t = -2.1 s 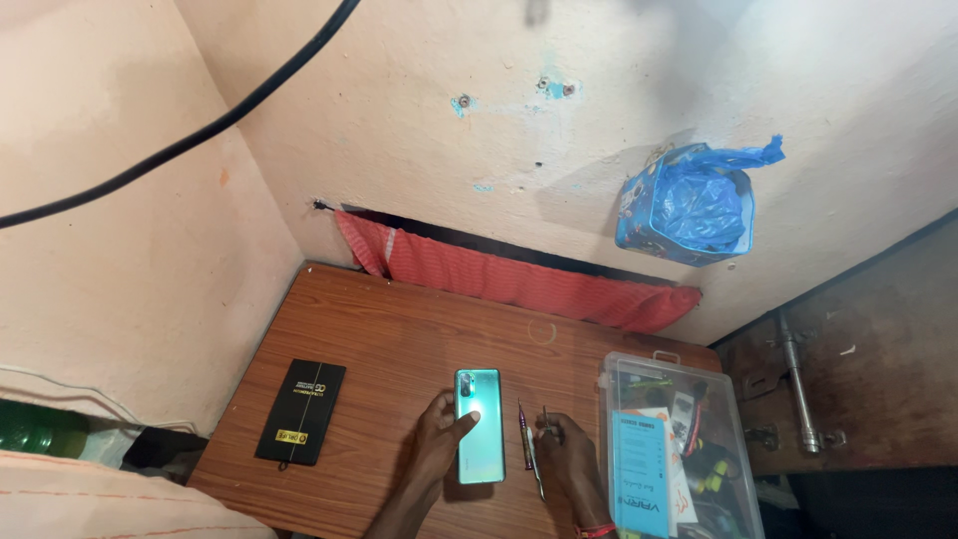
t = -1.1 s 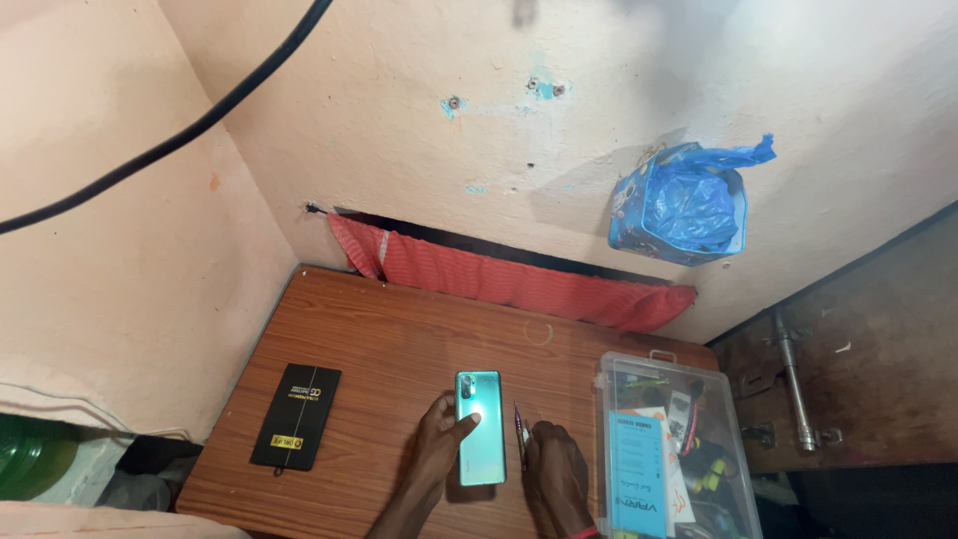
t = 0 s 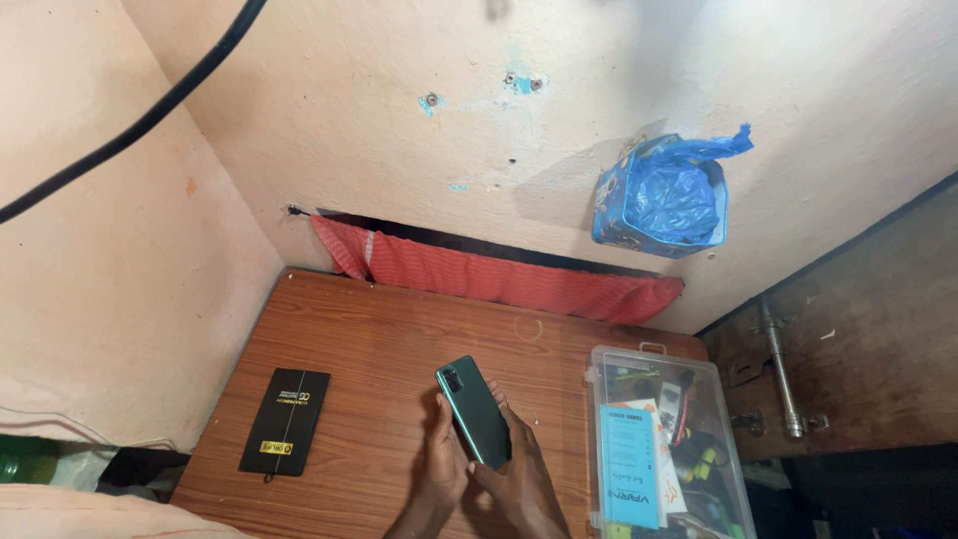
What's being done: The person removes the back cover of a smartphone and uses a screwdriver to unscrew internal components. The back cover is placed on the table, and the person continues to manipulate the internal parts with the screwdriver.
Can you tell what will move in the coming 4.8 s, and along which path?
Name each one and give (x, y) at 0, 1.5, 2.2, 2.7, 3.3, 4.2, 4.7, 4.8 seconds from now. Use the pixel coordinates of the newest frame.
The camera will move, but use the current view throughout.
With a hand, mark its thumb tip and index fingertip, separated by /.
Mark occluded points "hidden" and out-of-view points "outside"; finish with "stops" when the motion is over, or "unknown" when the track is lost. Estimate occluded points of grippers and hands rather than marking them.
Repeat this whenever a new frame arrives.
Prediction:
teal smartphone: (474, 413) (467, 433) (471, 423) (464, 416) (455, 416) (450, 417) (459, 419) (462, 418)
phone back cover, teal outside and black inside: (474, 413) (467, 433) (471, 423) (464, 416) (455, 416) (450, 417) (459, 419) (462, 418)
left hand: (436, 393)/(487, 383) (430, 398)/(468, 396) (429, 386)/(483, 395) (429, 382)/(475, 382) (420, 381)/(473, 387) (415, 379)/(471, 393) (423, 383)/(482, 399) (428, 378)/(489, 401)
right hand: (470, 468)/(508, 404) (527, 436)/(532, 446) (531, 425)/(529, 421) (535, 441)/(525, 414) (514, 429)/(504, 432) (511, 427)/(501, 432) stops

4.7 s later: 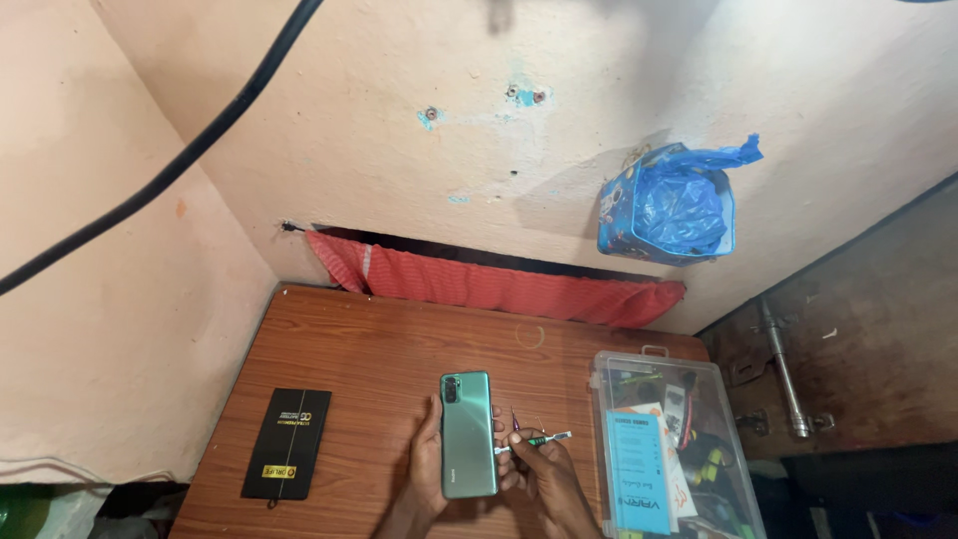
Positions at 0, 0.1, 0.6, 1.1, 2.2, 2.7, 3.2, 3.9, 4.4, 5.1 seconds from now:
teal smartphone: (469, 434) (471, 434) (481, 435) (488, 442) (370, 449) (375, 444) (397, 431) (391, 433) (415, 423) (412, 423)
phone back cover, teal outside and black inside: (469, 434) (471, 434) (482, 435) (490, 440) (402, 394) (419, 399) (424, 402) (404, 399) (419, 384) (419, 384)
green-handled metal pry tool: (534, 442) (535, 443) (542, 442) (541, 442) hidden hidden (457, 415) hidden hidden (450, 416)
left hand: (430, 398)/(491, 413) (435, 394)/(498, 416) (453, 395)/(513, 421) (459, 401)/(506, 421) (329, 421)/(376, 407) (330, 419)/(382, 406) (358, 403)/(404, 393) (354, 403)/(401, 392) (379, 388)/(426, 382) (375, 390)/(427, 389)
right hand: (516, 436)/(509, 445) (515, 436)/(510, 446) (521, 439)/(514, 447) (507, 438)/(507, 448) (399, 413)/(399, 411) (430, 395)/(441, 406) (458, 408)/(457, 397) (440, 409)/(429, 417) (466, 423)/(458, 395) (460, 415)/(456, 386)

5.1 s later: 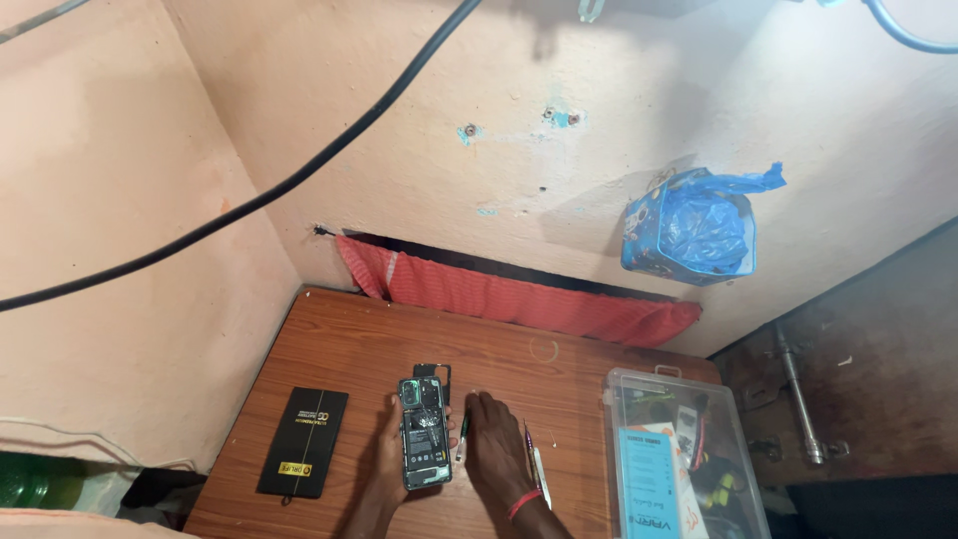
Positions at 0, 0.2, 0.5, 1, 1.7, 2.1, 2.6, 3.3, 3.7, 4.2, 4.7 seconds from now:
teal smartphone: (425, 433) (421, 434) (420, 434) (430, 435) (468, 428) (482, 445) (477, 456) (510, 468) (500, 476) (419, 465) (450, 492)
green-handled metal pry tool: (464, 427) (465, 422) (455, 410) stops
left hand: (391, 398)/(441, 400) (388, 398)/(437, 401) (386, 401)/(433, 400) (393, 399)/(441, 399) (437, 387)/(490, 400) (488, 429)/(476, 412) (486, 439)/(472, 421) (520, 448)/(497, 419) (506, 459)/(484, 433) (420, 443)/(412, 427) (454, 471)/(449, 456)
right hand: (474, 426)/(470, 398) (468, 430)/(470, 421) (462, 399)/(448, 412) (479, 427)/(471, 415) (485, 448)/(482, 443) (496, 462)/(494, 457) (553, 456)/(549, 457) (561, 440)/(567, 445) (569, 450)/(570, 458) (556, 457)/(551, 466) (570, 453)/(568, 462)

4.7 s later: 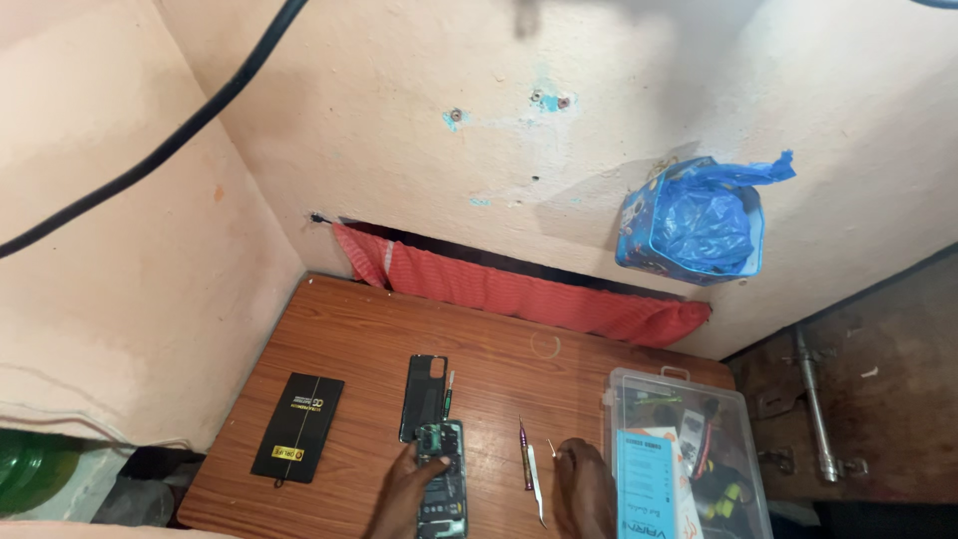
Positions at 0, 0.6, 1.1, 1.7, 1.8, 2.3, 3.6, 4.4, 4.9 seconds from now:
teal smartphone: (442, 482) (478, 480) (473, 483) (466, 489) (466, 487) (465, 482) (457, 472) (401, 473) (402, 467)
small SIM ejector pin: (552, 449) (538, 448) (527, 448) (493, 447) (491, 445) (489, 445) hidden hidden (427, 415)
left hand: (447, 462)/(444, 446) (486, 464)/(479, 434) (483, 452)/(489, 439) (473, 453)/(483, 448) (471, 452)/(481, 448) (470, 449)/(483, 441) (467, 442)/(455, 429) (405, 440)/(398, 432) (408, 434)/(399, 424)
right hand: (563, 452)/(561, 461) (558, 448)/(560, 453) (525, 456)/(517, 448) (507, 448)/(502, 447) (503, 450)/(498, 448) (496, 443)/(495, 445) (508, 422)/(503, 427) (431, 402)/(429, 405) (429, 417)/(426, 422)

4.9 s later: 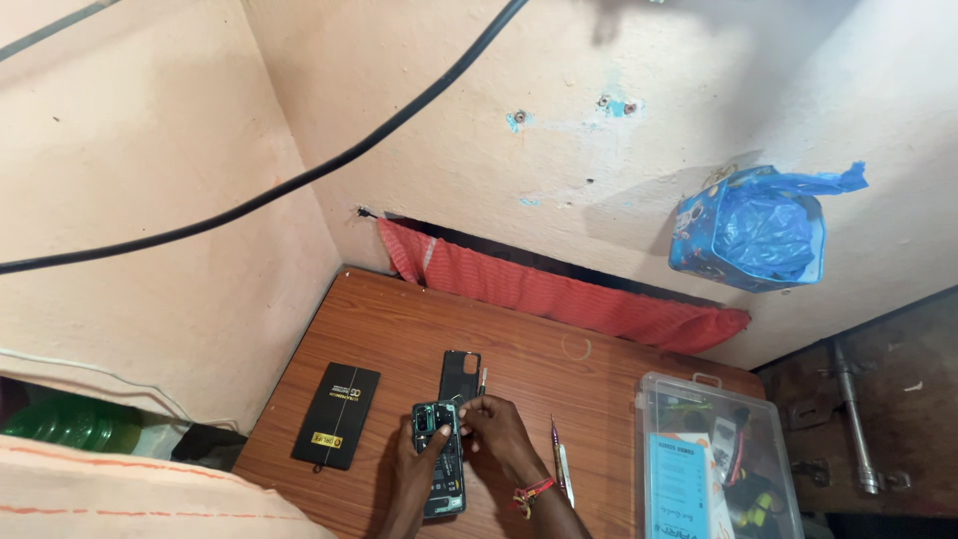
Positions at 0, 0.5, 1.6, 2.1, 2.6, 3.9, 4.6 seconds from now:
teal smartphone: (439, 460) (432, 451) (471, 453) (519, 457) (534, 446) (542, 451) (544, 452)
purple precision screwdriver: (557, 449) (557, 449) (557, 449) (574, 455) (587, 452) (601, 454) (590, 428)
left hand: (447, 428)/(436, 417) (438, 420)/(422, 411) (474, 428)/(470, 419) (514, 447)/(507, 422) (531, 438)/(519, 410) (536, 443)/(521, 417) (549, 457)/(532, 409)
right hand: (465, 412)/(461, 417) (464, 399)/(462, 408) (555, 430)/(559, 440) (570, 462)/(577, 466) (591, 458)/(592, 469) (597, 451)/(603, 447) (583, 430)/(604, 407)

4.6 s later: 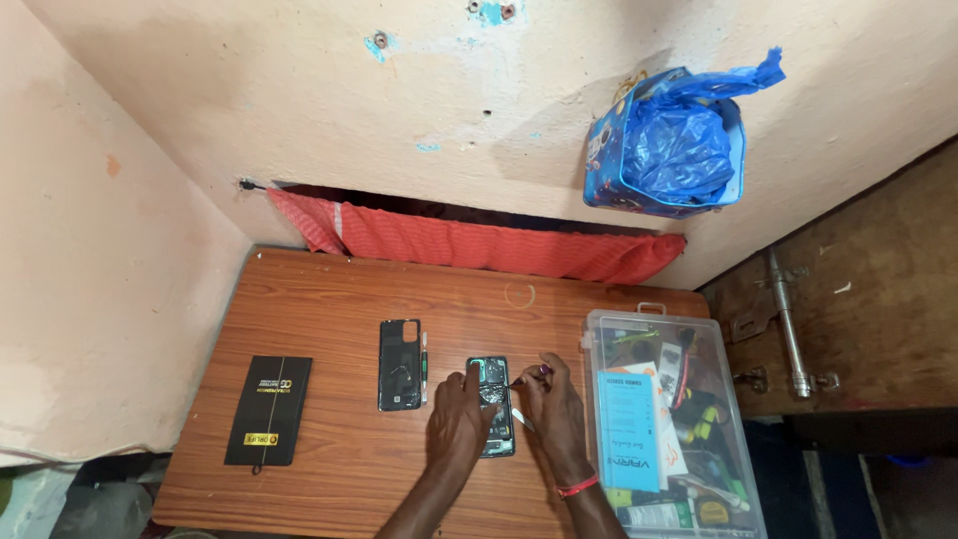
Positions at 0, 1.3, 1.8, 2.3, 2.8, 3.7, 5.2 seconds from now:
purple precision screwdriver: (534, 374) (522, 372) (521, 372) (521, 373) (513, 375) (523, 370) (522, 363)
right hand: (527, 378)/(545, 352) (513, 379)/(528, 366) (512, 381)/(525, 363) (514, 380)/(526, 361) (506, 378)/(517, 370) (520, 367)/(521, 362) (513, 366)/(519, 359)

